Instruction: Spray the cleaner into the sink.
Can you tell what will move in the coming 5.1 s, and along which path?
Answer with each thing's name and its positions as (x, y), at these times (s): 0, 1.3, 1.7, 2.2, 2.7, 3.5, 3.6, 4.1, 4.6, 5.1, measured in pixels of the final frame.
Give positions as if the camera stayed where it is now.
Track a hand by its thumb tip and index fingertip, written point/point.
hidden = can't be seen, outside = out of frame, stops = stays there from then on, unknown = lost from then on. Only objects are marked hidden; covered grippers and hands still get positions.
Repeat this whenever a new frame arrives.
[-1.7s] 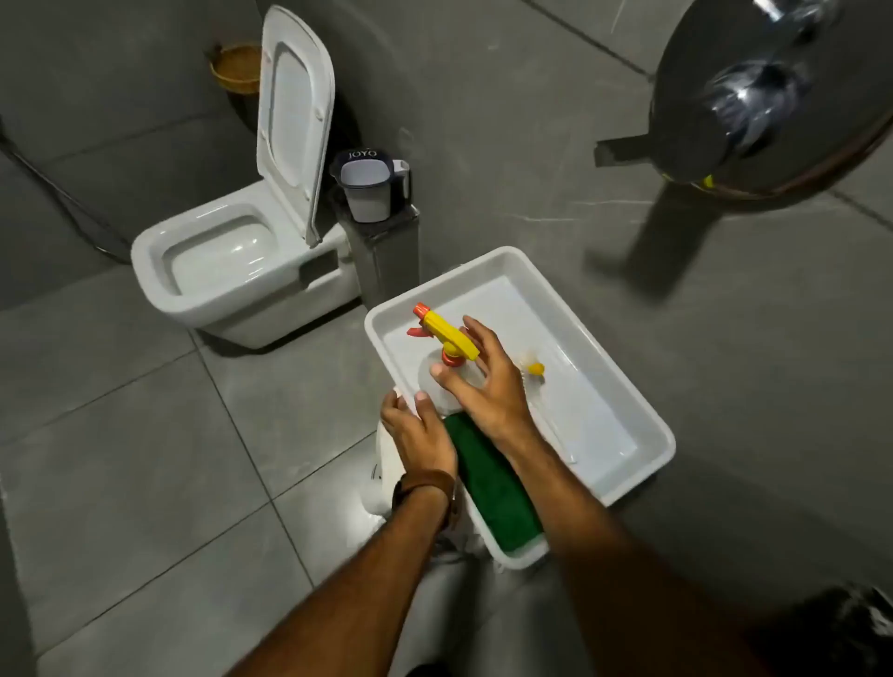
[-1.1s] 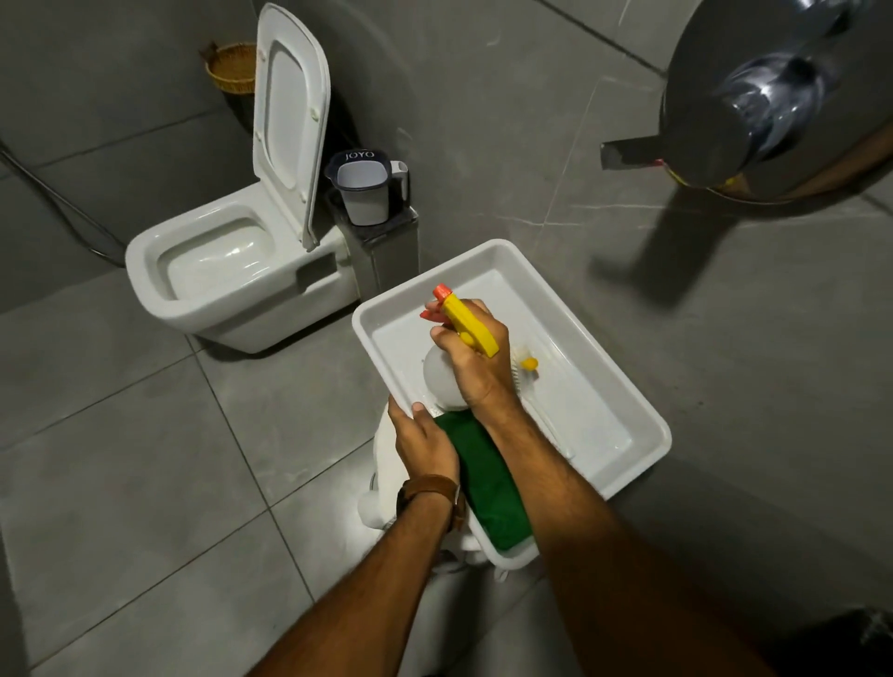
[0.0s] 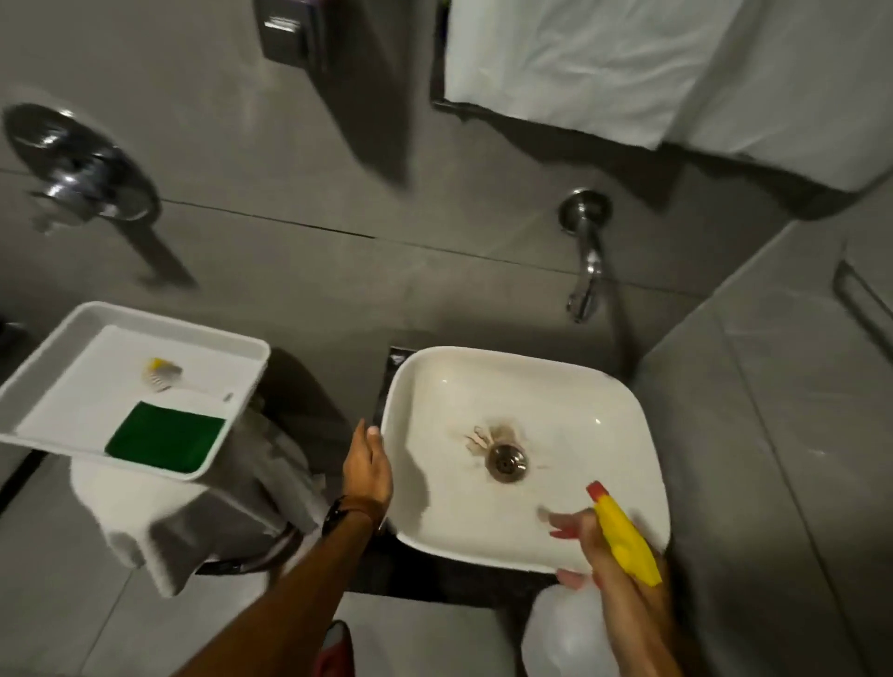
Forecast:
spray bottle with yellow trigger head: (586, 593) (620, 606) (629, 614) (532, 592) (621, 601) (666, 644) (698, 675) outside (694, 675) (619, 628)
left hand: (372, 430)/(361, 422) (384, 440)/(382, 438) stops
right hand: (575, 507)/(569, 484) (617, 494)/(629, 480) (615, 495)/(625, 481) (501, 476)/(512, 457) (575, 483)/(587, 470) (613, 523)/(620, 506) (626, 545)/(632, 531) (626, 551)/(630, 531) (618, 548)/(619, 528) (578, 511)/(599, 488)

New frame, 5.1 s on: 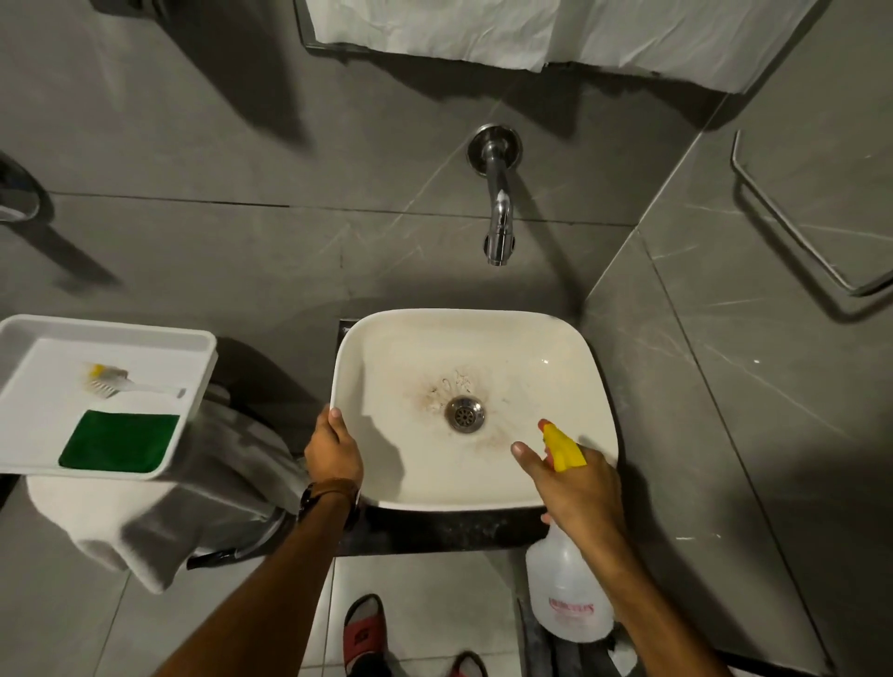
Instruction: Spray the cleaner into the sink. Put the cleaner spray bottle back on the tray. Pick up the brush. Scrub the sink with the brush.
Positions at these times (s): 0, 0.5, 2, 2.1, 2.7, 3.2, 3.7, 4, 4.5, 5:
spray bottle with yellow trigger head: (565, 544) (581, 582) (165, 401) (121, 396) (30, 422) (45, 420) stops
white and yellow scrub brush: (126, 385) (126, 385) (126, 385) (126, 385) (126, 385) (130, 385) (141, 354) (265, 347) (482, 464) (447, 402)
left hand: (331, 410)/(333, 408) (331, 409)/(333, 409) outside/(1, 452) outside (15, 455)/outside (22, 454)/outside (74, 409)/(50, 410) (217, 376)/(207, 365) (341, 412)/(329, 386) (340, 407)/(330, 385)
right hand: (518, 446)/(539, 422) (526, 475)/(534, 453) (36, 363)/(36, 363) outside outside (128, 393)/(142, 383) (146, 359)/(161, 357) (270, 356)/(277, 357) (492, 492)/(488, 485) (462, 420)/(453, 417)

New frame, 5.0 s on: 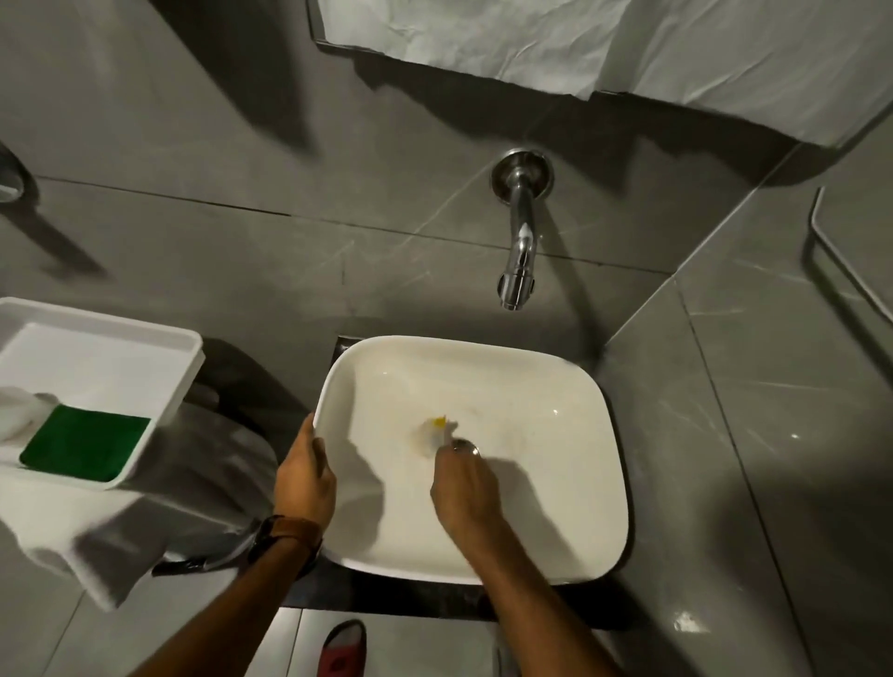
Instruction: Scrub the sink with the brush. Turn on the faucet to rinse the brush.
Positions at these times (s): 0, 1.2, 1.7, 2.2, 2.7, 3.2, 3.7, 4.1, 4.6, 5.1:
white and yellow scrub brush: (441, 445) (491, 419) (524, 446) (457, 518) (481, 518) (506, 434) (522, 413) (512, 391) (517, 381) (510, 416)
left hand: (319, 441)/(313, 414) (325, 434)/(319, 411) (322, 436)/(315, 411) (322, 438)/(316, 411) (328, 439)/(314, 407) (502, 296)/(510, 289) (503, 270)/(508, 276) (539, 272)/(518, 291) (543, 286)/(524, 287) (535, 290)/(521, 291)
right hand: (454, 471)/(445, 465) (481, 436)/(475, 441) (520, 460)/(510, 462) (457, 533)/(449, 534) (482, 530)/(474, 522) (512, 466)/(507, 461) (537, 433)/(527, 430) (524, 407)/(515, 408) (530, 391)/(520, 396) (519, 430)/(523, 428)

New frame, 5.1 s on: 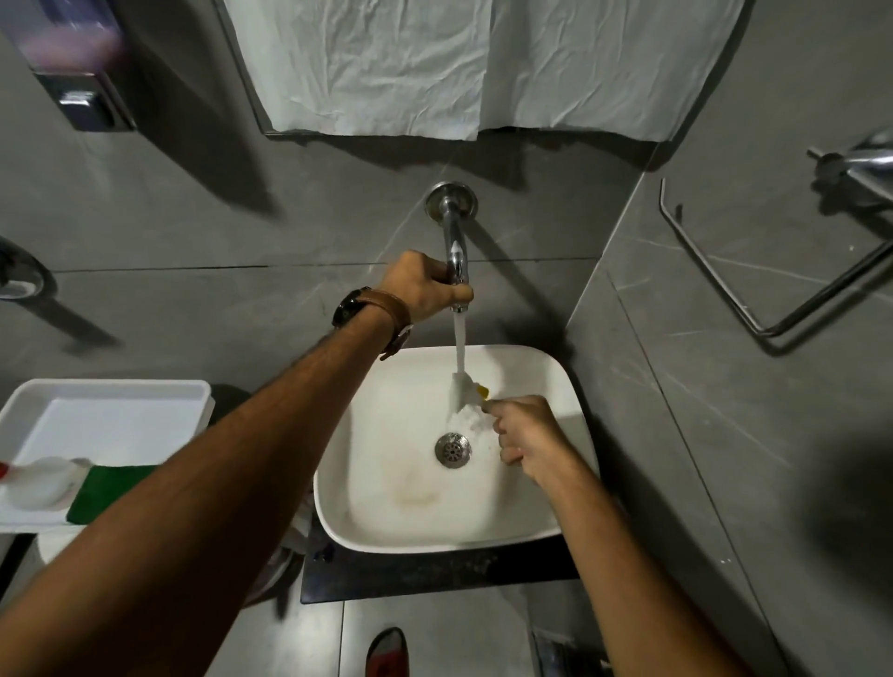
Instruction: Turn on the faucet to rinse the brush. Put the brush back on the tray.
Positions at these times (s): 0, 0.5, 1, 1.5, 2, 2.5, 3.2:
white and yellow scrub brush: (477, 401) (484, 353) (496, 457) (473, 444) (265, 411) (114, 437) (105, 440)
left hand: (471, 294)/(462, 296) (478, 296)/(462, 291) (488, 289)/(451, 291) (445, 305)/(432, 307) (180, 396)/(200, 406) (53, 514)/(21, 531) (58, 518)/(14, 536)
right hand: (486, 411)/(489, 408) (505, 360)/(496, 363) (509, 467)/(510, 483) (486, 452)/(506, 465) (283, 419)/(284, 438) (123, 435)/(126, 433) (134, 445)/(129, 429)

